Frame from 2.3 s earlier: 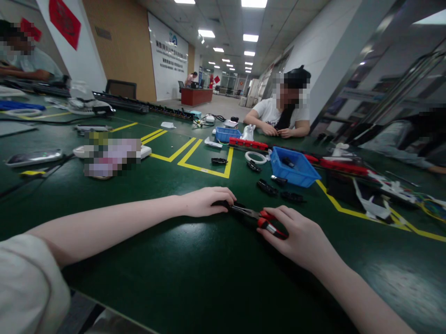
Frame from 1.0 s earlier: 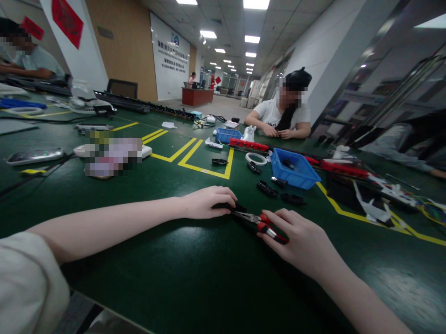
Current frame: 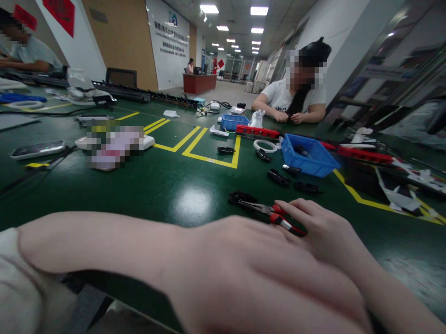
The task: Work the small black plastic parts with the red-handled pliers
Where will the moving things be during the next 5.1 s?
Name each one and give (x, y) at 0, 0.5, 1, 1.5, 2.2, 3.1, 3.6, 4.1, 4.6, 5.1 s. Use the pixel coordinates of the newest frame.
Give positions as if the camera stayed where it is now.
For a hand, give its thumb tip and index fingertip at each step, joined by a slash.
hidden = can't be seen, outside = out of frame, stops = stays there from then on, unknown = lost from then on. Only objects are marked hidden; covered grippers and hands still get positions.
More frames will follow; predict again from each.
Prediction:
left hand: outside (235, 205)/(245, 199) (235, 205)/(242, 200) (236, 203)/(242, 201) (235, 204)/(244, 201) (237, 206)/(242, 200) stops
right hand: (278, 221)/(275, 205) (277, 222)/(276, 206) (280, 220)/(279, 203) (284, 218)/(285, 200) (278, 222)/(278, 206) stops

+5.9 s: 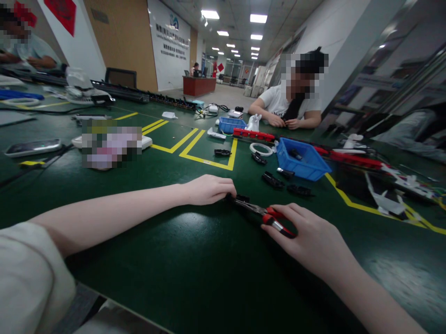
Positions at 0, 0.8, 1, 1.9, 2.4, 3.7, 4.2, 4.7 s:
red-handled pliers: (268, 215) (269, 211) (271, 212) (268, 215) (268, 214) (270, 207) stops
left hand: (228, 193)/(234, 197) (231, 205)/(238, 199) (231, 204)/(238, 198) (231, 206)/(239, 202) (231, 209)/(239, 200) (231, 204)/(241, 198) stops
right hand: (267, 223)/(270, 210) (268, 221)/(271, 209) (269, 222)/(271, 209) (268, 222)/(269, 210) (268, 222)/(270, 210) (269, 218)/(270, 200) (272, 215)/(274, 197) (271, 218)/(271, 200)

